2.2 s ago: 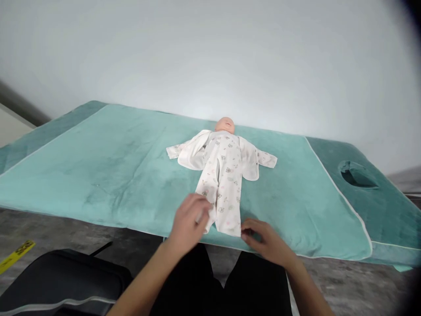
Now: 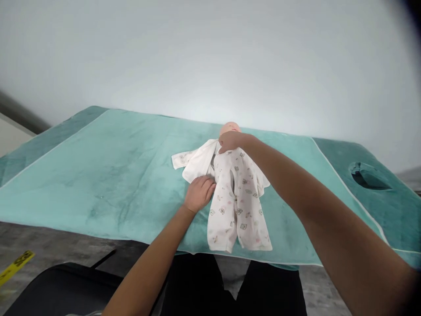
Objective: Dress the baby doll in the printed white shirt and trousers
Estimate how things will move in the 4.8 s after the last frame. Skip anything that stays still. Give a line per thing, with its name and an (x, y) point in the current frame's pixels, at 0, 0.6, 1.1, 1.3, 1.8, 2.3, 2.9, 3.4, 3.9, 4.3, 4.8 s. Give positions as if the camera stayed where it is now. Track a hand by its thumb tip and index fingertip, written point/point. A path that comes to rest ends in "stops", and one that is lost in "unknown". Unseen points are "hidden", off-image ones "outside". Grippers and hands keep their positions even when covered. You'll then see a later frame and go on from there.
printed white baby shirt: (220, 158) (228, 160) (233, 161) (235, 161) (236, 164) (230, 167) (230, 162) stops
left hand: (214, 185)/(214, 184) (195, 170)/(188, 164) unknown
right hand: (219, 152)/(225, 148) (259, 159)/(264, 160) (268, 170)/(271, 170) (273, 163)/(271, 161) (257, 153)/(256, 155) (237, 136)/(238, 143) (239, 135)/(238, 138) (237, 144)/(234, 141) (239, 147)/(234, 144) (238, 148)/(235, 146) (238, 148)/(237, 146)

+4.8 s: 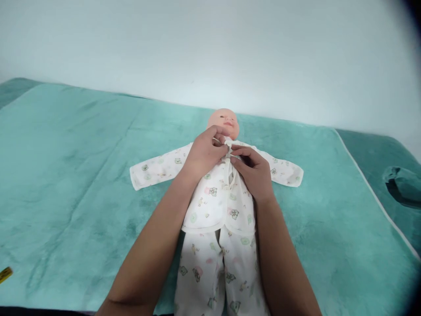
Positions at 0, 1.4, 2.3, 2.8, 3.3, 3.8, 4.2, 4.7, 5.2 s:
printed white baby shirt: (220, 186) (219, 188) (219, 186) (221, 186) (222, 182) (221, 190) (219, 187) (224, 186) (228, 183)
left hand: (227, 150)/(230, 137) (232, 159)/(228, 164) (230, 165)/(228, 162) (226, 163)/(224, 157) (223, 198)/(227, 191) (227, 197)/(227, 200) (229, 198)/(228, 207) stops
right hand: (234, 159)/(233, 155) (235, 161)/(235, 161) (229, 168)/(232, 164) (230, 166)/(233, 160) (230, 206)/(231, 199) (238, 205)/(238, 203) (240, 205)/(240, 198) (243, 206)/(238, 201) (239, 208)/(241, 198)

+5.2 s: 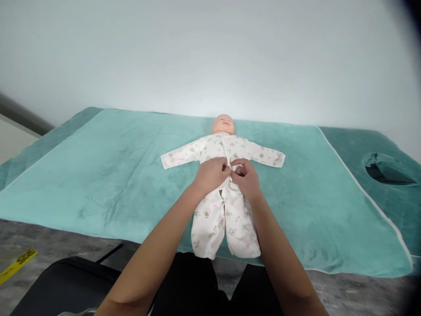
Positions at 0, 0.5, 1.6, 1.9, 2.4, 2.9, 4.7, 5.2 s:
printed white baby trousers: (224, 223) (224, 223) (224, 223) (224, 223) (224, 223) (224, 223) (225, 221) (227, 214)
left hand: (225, 168)/(223, 173) (226, 167)/(223, 174) (182, 168)/(182, 159) (168, 166)/(166, 160) (164, 170)/(163, 163) (195, 190)/(198, 188) (218, 160)/(213, 151) (194, 175)/(196, 171)
right hand: (231, 172)/(232, 167) (230, 171)/(232, 167) (241, 176)/(241, 162) (277, 164)/(283, 161) (289, 161)/(287, 162) (246, 192)/(245, 189) (243, 158)/(240, 153) (249, 171)/(248, 163)

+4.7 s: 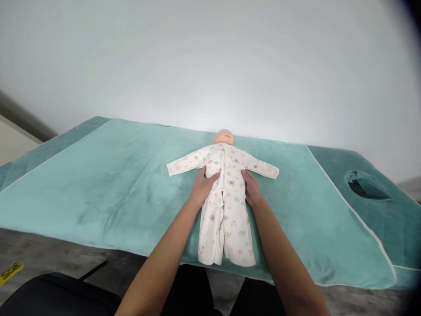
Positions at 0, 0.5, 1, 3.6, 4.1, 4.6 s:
crumpled white garment with teal print: hidden hidden outside (207, 271) hidden hidden
left hand: (220, 170)/(214, 162) (197, 184)/(198, 180) (117, 305)/(112, 297) (178, 287)/(189, 261) (235, 299)/(240, 277) (197, 207)/(204, 199)
right hand: (242, 169)/(239, 165) (247, 181)/(246, 175) (255, 198)/(255, 192) unknown

